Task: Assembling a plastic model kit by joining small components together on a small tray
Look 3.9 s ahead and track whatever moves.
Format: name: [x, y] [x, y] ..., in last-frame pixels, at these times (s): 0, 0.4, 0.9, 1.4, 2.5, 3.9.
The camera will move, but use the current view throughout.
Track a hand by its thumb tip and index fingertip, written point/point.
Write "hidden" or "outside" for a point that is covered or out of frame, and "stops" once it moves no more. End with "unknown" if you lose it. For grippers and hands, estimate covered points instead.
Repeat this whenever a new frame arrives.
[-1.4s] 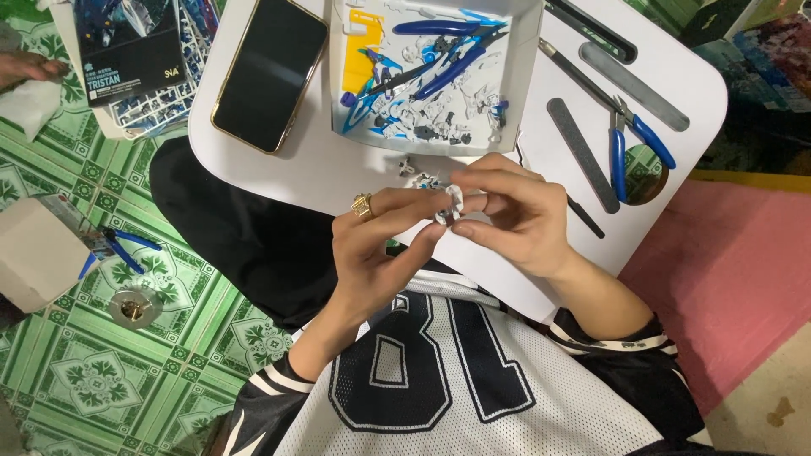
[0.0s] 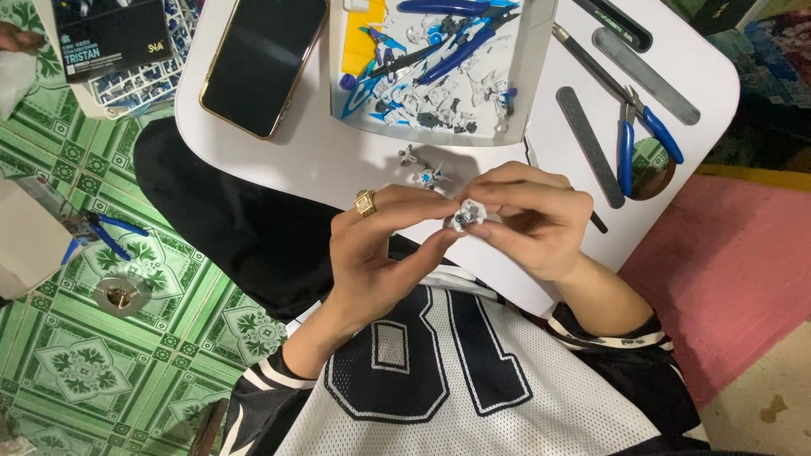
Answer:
small white and gray model part: [466, 215] [472, 225] [471, 233] [451, 216] [335, 213] [467, 207]
left hand: [454, 231]/[457, 206] [460, 233]/[469, 216] [458, 236]/[466, 224] [440, 223]/[437, 206] [330, 219]/[333, 197] [463, 224]/[455, 204]
right hand: [471, 223]/[475, 190] [471, 226]/[478, 205] [472, 228]/[473, 221] [454, 224]/[459, 203] [414, 50]/[414, 47] [470, 223]/[482, 200]

